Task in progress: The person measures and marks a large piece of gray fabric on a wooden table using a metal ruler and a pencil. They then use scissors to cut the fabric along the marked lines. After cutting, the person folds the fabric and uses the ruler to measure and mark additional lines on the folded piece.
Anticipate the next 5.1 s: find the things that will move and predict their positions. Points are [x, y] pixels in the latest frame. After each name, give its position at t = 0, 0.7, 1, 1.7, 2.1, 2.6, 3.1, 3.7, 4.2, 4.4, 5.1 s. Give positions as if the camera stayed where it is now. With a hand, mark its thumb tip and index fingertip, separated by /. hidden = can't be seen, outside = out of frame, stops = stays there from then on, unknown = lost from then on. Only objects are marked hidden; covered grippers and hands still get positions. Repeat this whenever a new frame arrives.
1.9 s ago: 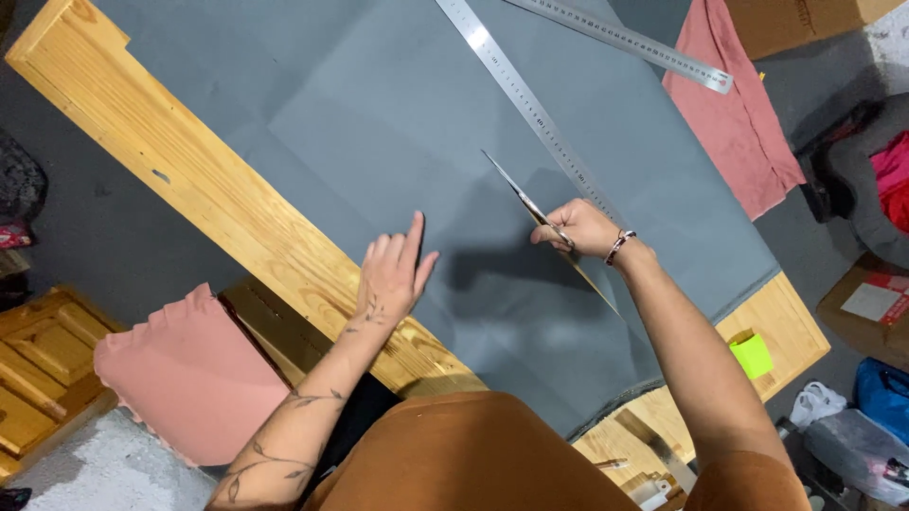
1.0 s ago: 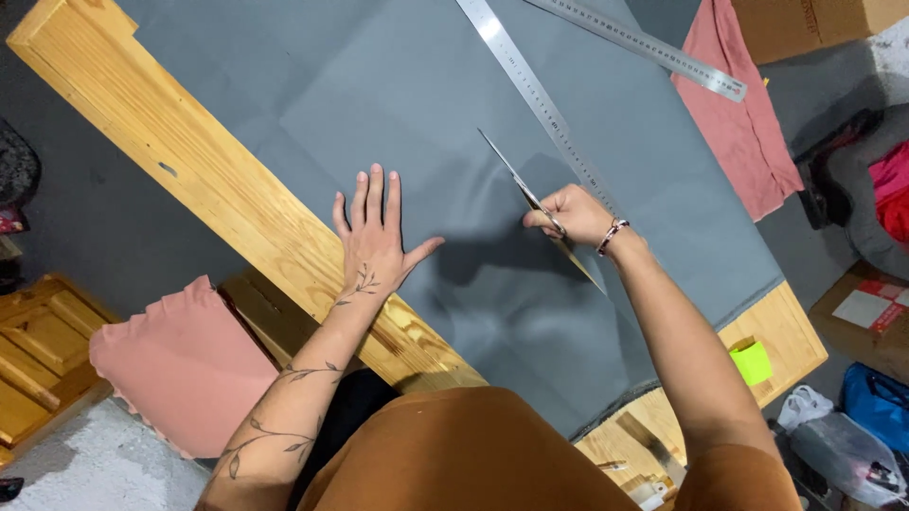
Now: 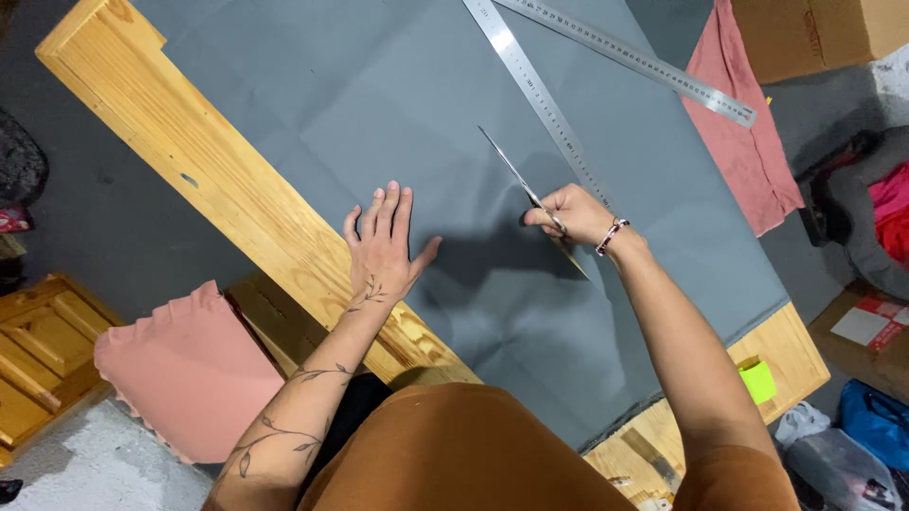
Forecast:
metal scissors: [531, 196] [521, 183] [517, 178] [502, 161] [491, 147] [479, 134] [469, 120] [461, 108] [451, 92] [447, 90] [435, 73]
large gray fabric sheet: [480, 182] [477, 173] [473, 174] [470, 168] [467, 164] [466, 162] [461, 160] [458, 158] [456, 155] [454, 155] [460, 148]
right hand: [521, 220]/[552, 236] [510, 208]/[542, 224] [504, 202]/[538, 219] [488, 185]/[530, 200] [477, 172]/[520, 191] [464, 162]/[506, 182] [453, 145]/[497, 167] [445, 136]/[492, 152] [436, 123]/[485, 139] [434, 121]/[484, 136] [421, 106]/[468, 120]

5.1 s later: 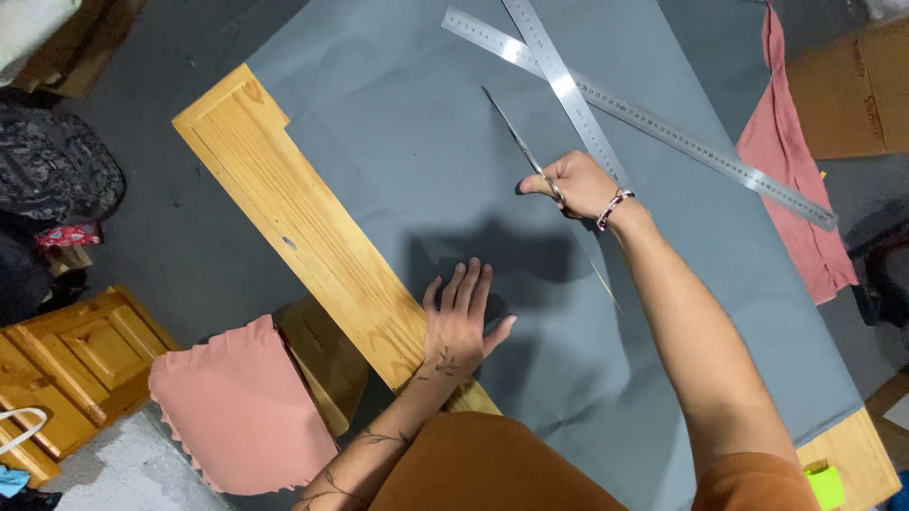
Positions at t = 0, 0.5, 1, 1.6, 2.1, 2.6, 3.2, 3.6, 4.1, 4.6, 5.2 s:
metal scissors: [533, 162] [524, 147] [515, 134] [505, 116] [495, 100] [486, 88] [483, 90] [586, 218] [691, 448] [691, 496] outside
large gray fabric sheet: [548, 231] [552, 225] [552, 223] [551, 218] [550, 219] [548, 219] [551, 221] [552, 211] [552, 211] [552, 211] [545, 219]
left hand: [513, 313]/[490, 267] [512, 313]/[489, 266] [511, 312]/[488, 265] [513, 312]/[487, 264] [514, 311]/[486, 264] [513, 311]/[486, 265] [509, 307]/[484, 263] [507, 315]/[485, 271] [531, 402]/[538, 365] outside/[582, 464] [555, 439]/[540, 404]
right hand: [515, 190]/[558, 206] [507, 175]/[550, 192] [498, 164]/[543, 181] [487, 143]/[543, 151] [475, 126]/[530, 144] [466, 112]/[521, 130] [464, 115]/[512, 137] [558, 235]/[585, 264] [647, 440]/[645, 468] [642, 488]/[667, 508] [625, 507]/[626, 497]

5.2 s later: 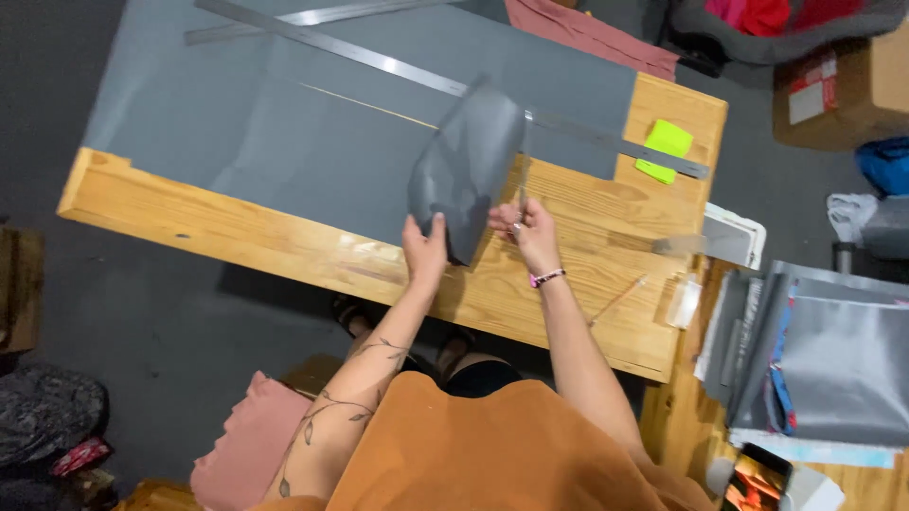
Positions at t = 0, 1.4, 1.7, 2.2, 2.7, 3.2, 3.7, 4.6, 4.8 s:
metal scissors: [523, 192] [459, 196] [444, 183] stops
large gray fabric sheet: [369, 128] [376, 105] [369, 100] [353, 88] [344, 98] stops
left hand: [440, 215]/[422, 210] [201, 120]/[193, 118] [168, 116]/[160, 114] [150, 104]/[147, 100] [128, 96]/[126, 59] [104, 146]/[132, 76] [118, 138]/[144, 79] [120, 146]/[142, 81] [137, 127]/[149, 62]
right hand: [499, 207]/[507, 210] [466, 226]/[477, 213] [439, 206]/[448, 199] [275, 169]/[275, 160] [172, 171]/[168, 155] [179, 175]/[168, 155] [167, 170]/[158, 149] stops

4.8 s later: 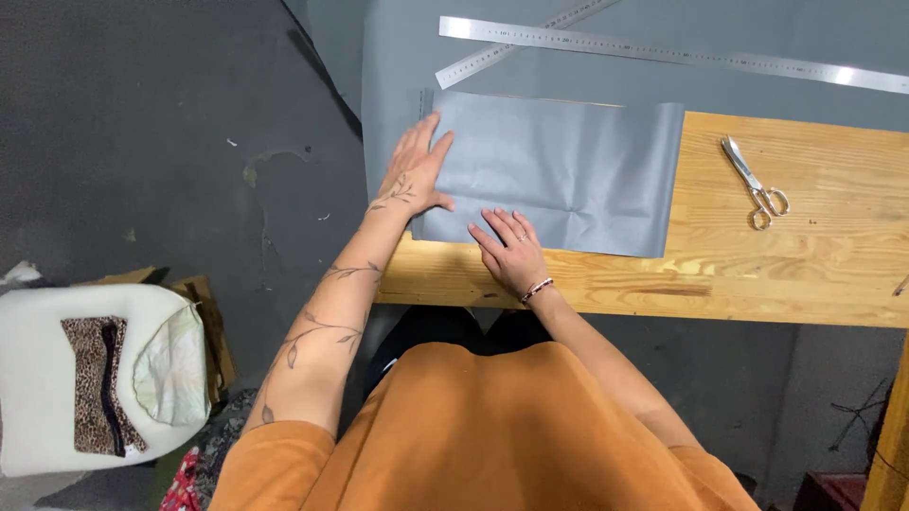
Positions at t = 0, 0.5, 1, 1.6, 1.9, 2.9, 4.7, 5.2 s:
large gray fabric sheet: [575, 95] [573, 99] [572, 103] [571, 102] [569, 99] [544, 94] [543, 68] [543, 68]
left hand: [454, 211]/[449, 136] [454, 220]/[459, 117] [452, 220]/[460, 113] [451, 231]/[460, 119] stops
right hand: [480, 242]/[467, 226] [484, 242]/[470, 225] [483, 239]/[469, 221] [483, 245]/[472, 230] [507, 218]/[510, 197] [604, 149]/[647, 118] outside outside

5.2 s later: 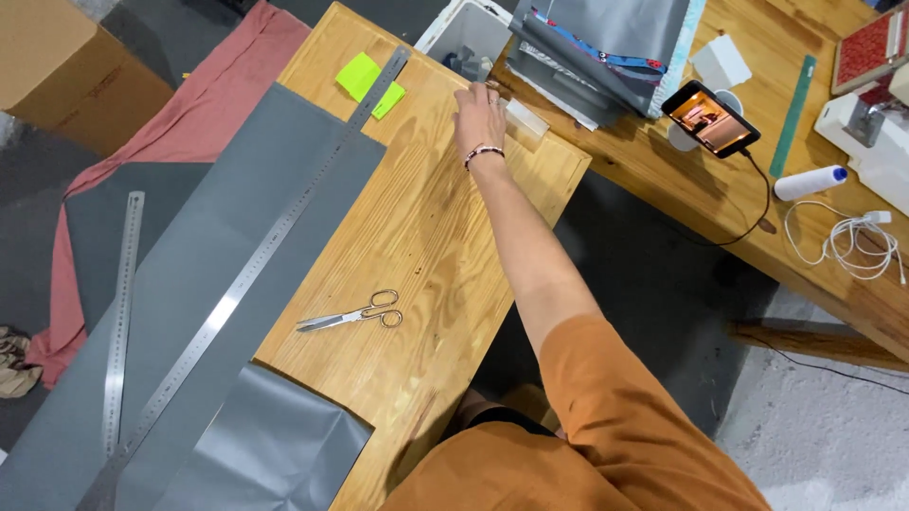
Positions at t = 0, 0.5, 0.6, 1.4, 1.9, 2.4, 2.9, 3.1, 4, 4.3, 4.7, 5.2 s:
small clear plastic pin box: [481, 74] [359, 304] [335, 354] outside outside outside [335, 400] [348, 349] [333, 289] stops
right hand: [460, 116]/[459, 95] [354, 320]/[352, 299] [329, 378]/[323, 356] outside outside outside/[269, 507] [341, 397]/[341, 387] [371, 335]/[372, 325] [378, 347]/[375, 341] [385, 338]/[381, 337] [368, 327]/[363, 318] outside

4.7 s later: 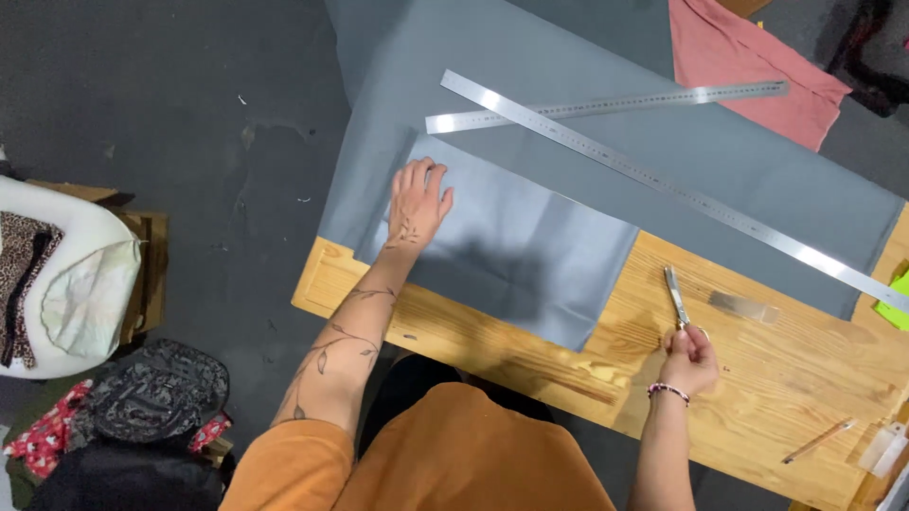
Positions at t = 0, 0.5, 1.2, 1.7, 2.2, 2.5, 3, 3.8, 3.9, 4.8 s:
left hand: [451, 187]/[444, 169] [449, 185]/[429, 146] [446, 186]/[426, 144] [447, 186]/[425, 142] [444, 185]/[427, 143] [444, 184]/[428, 143] [453, 192]/[445, 148] [419, 225]/[427, 204] [406, 243]/[415, 231] [362, 278]/[379, 266]
right hand: [676, 328]/[689, 324] [458, 165]/[463, 163] [458, 158]/[456, 156] [455, 153]/[457, 156] [450, 149]/[451, 150] [443, 147]/[453, 134] [537, 260]/[536, 261] [645, 333]/[650, 339] [647, 323]/[651, 328] [436, 190]/[425, 189]

